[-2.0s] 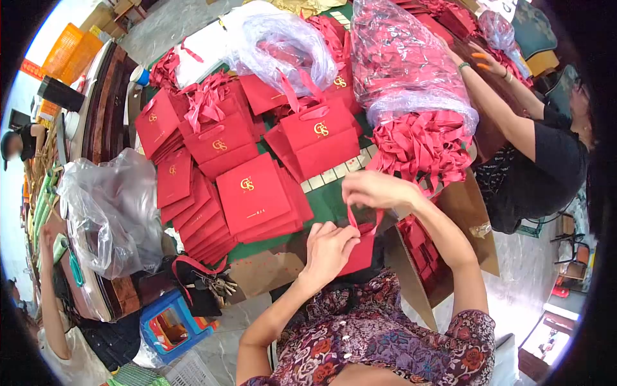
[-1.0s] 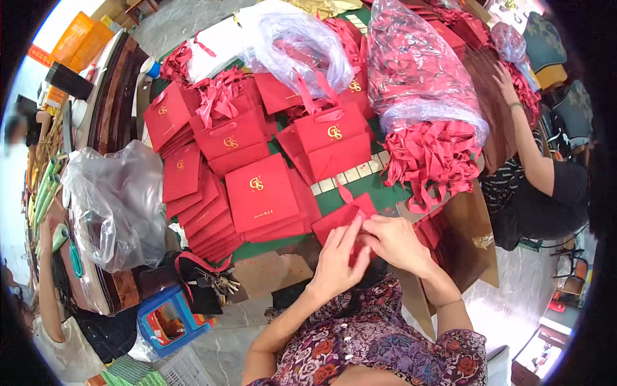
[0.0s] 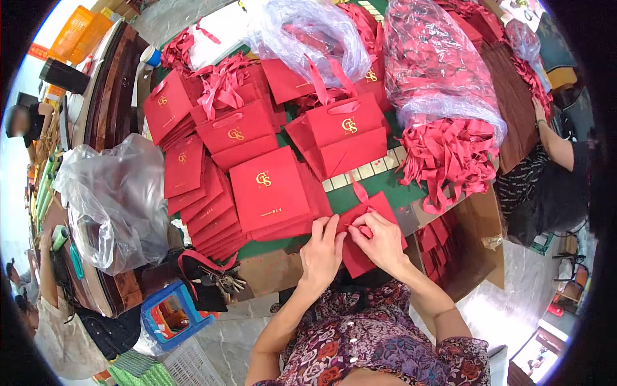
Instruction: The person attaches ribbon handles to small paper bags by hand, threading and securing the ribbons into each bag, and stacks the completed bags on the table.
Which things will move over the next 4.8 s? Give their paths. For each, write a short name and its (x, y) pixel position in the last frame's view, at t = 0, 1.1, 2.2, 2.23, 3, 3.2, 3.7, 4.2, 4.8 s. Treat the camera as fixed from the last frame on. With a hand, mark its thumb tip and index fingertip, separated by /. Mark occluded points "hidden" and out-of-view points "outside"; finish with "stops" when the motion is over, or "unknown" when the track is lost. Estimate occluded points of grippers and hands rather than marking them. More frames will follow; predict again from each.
red paper bag with gold logo: (366, 237) (373, 245) (377, 251) (377, 251) (380, 235) (373, 240) (368, 214) (372, 232) (372, 240)
red ribbon handle: (364, 231) (372, 198) (372, 236) (372, 236) (392, 227) (389, 167) (357, 169) (376, 179) (359, 189)
red ribbon handle: hidden hidden hidden hidden hidden hidden hidden (412, 192) (392, 185)
left hand: (344, 235)/(337, 218) (358, 234)/(351, 226) (358, 212)/(352, 211) (357, 211)/(351, 210) (362, 224)/(346, 190) (359, 246)/(349, 211) (363, 252)/(370, 212) (391, 233)/(397, 203) (367, 219)/(361, 207)
right hand: (354, 227)/(359, 223) (370, 214)/(372, 206) (363, 207)/(368, 198) (363, 207)/(369, 199) (391, 186)/(392, 185) (392, 150)/(390, 148) (398, 190)/(400, 183) (421, 199)/(421, 193) (382, 225)/(384, 219)

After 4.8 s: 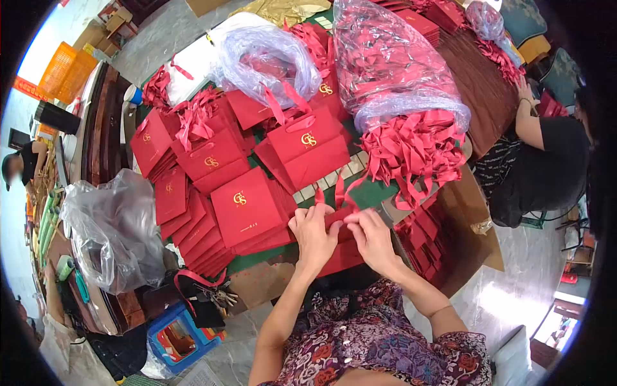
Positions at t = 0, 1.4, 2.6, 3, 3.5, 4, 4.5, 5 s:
red paper bag with gold logo: (344, 241) (344, 252) (345, 253) (346, 243) (334, 237) (321, 234) (337, 230) (344, 225)
red ribbon handle: (326, 196) (321, 198) (322, 218) (313, 211) (303, 203) (292, 202) (302, 200) (301, 210)
red ribbon handle: (355, 187) (353, 188) (353, 205) (353, 194) (323, 231) (338, 209) (329, 226) (331, 231)
left hand: (338, 223)/(330, 213) (344, 226)/(337, 220) (339, 239)/(331, 240) (332, 210)/(328, 199) (313, 219)/(323, 224) (311, 238)/(296, 219) (313, 234)/(309, 223) (314, 234)/(314, 227)
right hand: (351, 226)/(352, 220) (351, 216)/(351, 211) (365, 179)/(355, 185) (349, 221)/(350, 218) (333, 246)/(337, 236) (331, 231)/(328, 224) stops

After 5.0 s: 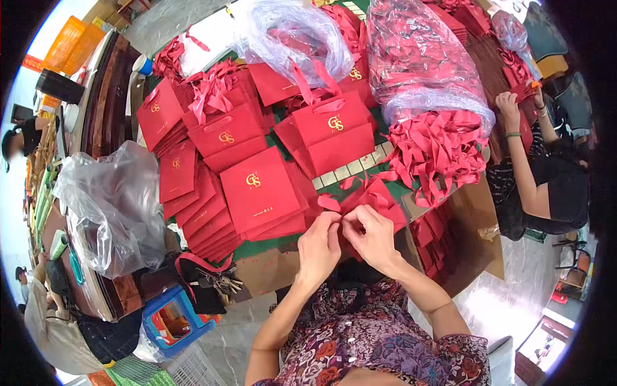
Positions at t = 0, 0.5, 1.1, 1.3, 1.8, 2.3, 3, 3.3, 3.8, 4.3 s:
red paper bag with gold logo: (370, 218) (372, 246) (369, 249) (369, 249) (380, 243) (364, 226) (344, 108) (351, 149) stops
red paper bag with gold logo: (259, 189) (259, 189) (259, 189) (259, 189) (259, 189) (259, 189) (259, 189) (259, 189) (268, 189) (302, 223)
red ribbon handle: (333, 199) (338, 206) (351, 198) (352, 197) (343, 196) (343, 186) (286, 58) (306, 106) stops
red ribbon handle: (353, 222) (363, 257) (367, 243) (368, 244) (378, 244) (362, 230) (321, 43) (325, 87) stops
left hand: (335, 224)/(335, 217) (353, 233)/(347, 231) (350, 216)/(342, 217) (349, 213)/(340, 215) (358, 220)/(352, 225) (349, 249)/(327, 225) (327, 143)/(308, 129) (332, 153)/(306, 132) (266, 172)/(245, 159) (299, 199)/(281, 188)
right hand: (347, 223)/(351, 218) (353, 221)/(359, 216) (382, 188)/(389, 186) (374, 206)/(384, 206) (365, 206)/(366, 201) (385, 177)/(379, 180) (391, 77)/(386, 63) (381, 184)/(380, 174) (351, 203)/(351, 198) (348, 196)/(348, 189)

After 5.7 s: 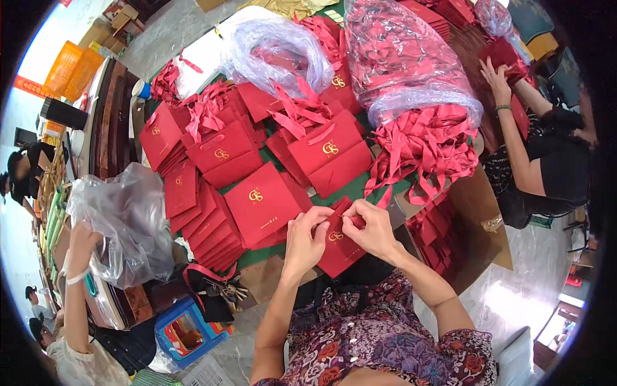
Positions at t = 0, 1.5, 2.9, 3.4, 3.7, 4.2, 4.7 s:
red paper bag with gold logo: (339, 241) (357, 257) (347, 242) (340, 231) (342, 238) (357, 235) (360, 236)
red ribbon handle: (381, 201) (359, 223) (343, 229) (339, 235) (340, 230) (342, 230) (344, 234)
left hand: (325, 223)/(328, 212) (352, 245)/(351, 245) (332, 238)/(335, 234) (340, 249)/(339, 244) (330, 245)/(323, 232) (332, 239)/(321, 220) (334, 240)/(327, 224)
right hand: (346, 220)/(351, 217) (345, 224)/(347, 223) (358, 235)/(362, 222) (334, 235)/(332, 226) (346, 226)/(341, 222) (342, 231)/(341, 225) (342, 234)/(346, 230)

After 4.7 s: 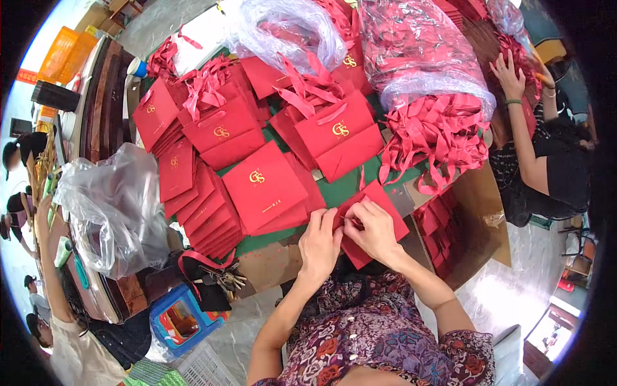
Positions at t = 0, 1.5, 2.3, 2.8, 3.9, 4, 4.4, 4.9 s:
red paper bag with gold logo: (368, 224) (360, 248) (365, 252) (363, 246) (348, 247) (351, 240) (362, 240) (366, 241)
red ribbon handle: (351, 222) (343, 249) (350, 247) (358, 228) (362, 194) (362, 186) (360, 183) (355, 188)
left hand: (340, 228)/(334, 210) (340, 224)/(324, 215) (344, 217)/(340, 216) (339, 218)/(334, 204) (371, 272)/(382, 252) (381, 265)/(392, 243) (367, 223)/(360, 197) (369, 228)/(361, 213)
right hand: (349, 221)/(354, 217) (335, 207)/(343, 207) (356, 204)/(360, 203) (362, 202)/(359, 203) (388, 189)/(390, 184) (392, 191)/(395, 186) (391, 221)/(394, 218) (380, 225)/(385, 223)

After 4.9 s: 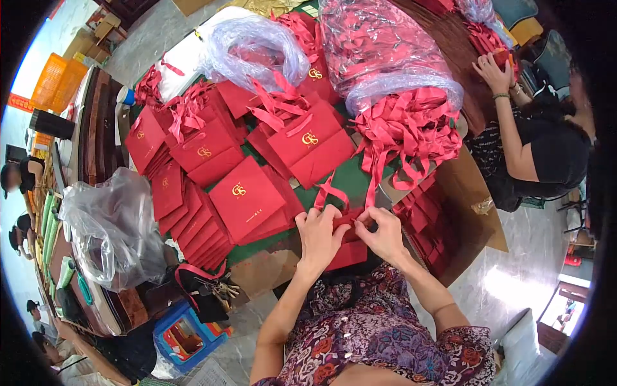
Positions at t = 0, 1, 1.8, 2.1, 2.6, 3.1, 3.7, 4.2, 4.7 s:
red paper bag with gold logo: (345, 240) (345, 247) (346, 238) (338, 242) (341, 237) (328, 241) (327, 241) (337, 241) (340, 240)
red ribbon handle: (330, 191) (327, 196) (317, 200) (320, 193) (324, 183) (316, 192) stops
red ribbon handle: (372, 188) (375, 183) (345, 208) (353, 198) (376, 180) (323, 236) (324, 238) (319, 234) (318, 238)
left hand: (347, 227)/(338, 214) (345, 228)/(337, 224) (350, 227)/(343, 227) (335, 222)/(325, 222) (334, 212)/(328, 206) (325, 239)/(332, 233) (309, 242)/(299, 227) (307, 239)/(305, 232) (306, 239)/(307, 236)
right hand: (358, 224)/(362, 221) (357, 219)/(356, 213) (336, 191)/(336, 190) (368, 187)/(373, 187) (365, 196)/(349, 198) (338, 246)/(338, 238) (328, 243)/(328, 236) (324, 242)/(327, 237) (320, 243)/(325, 239)

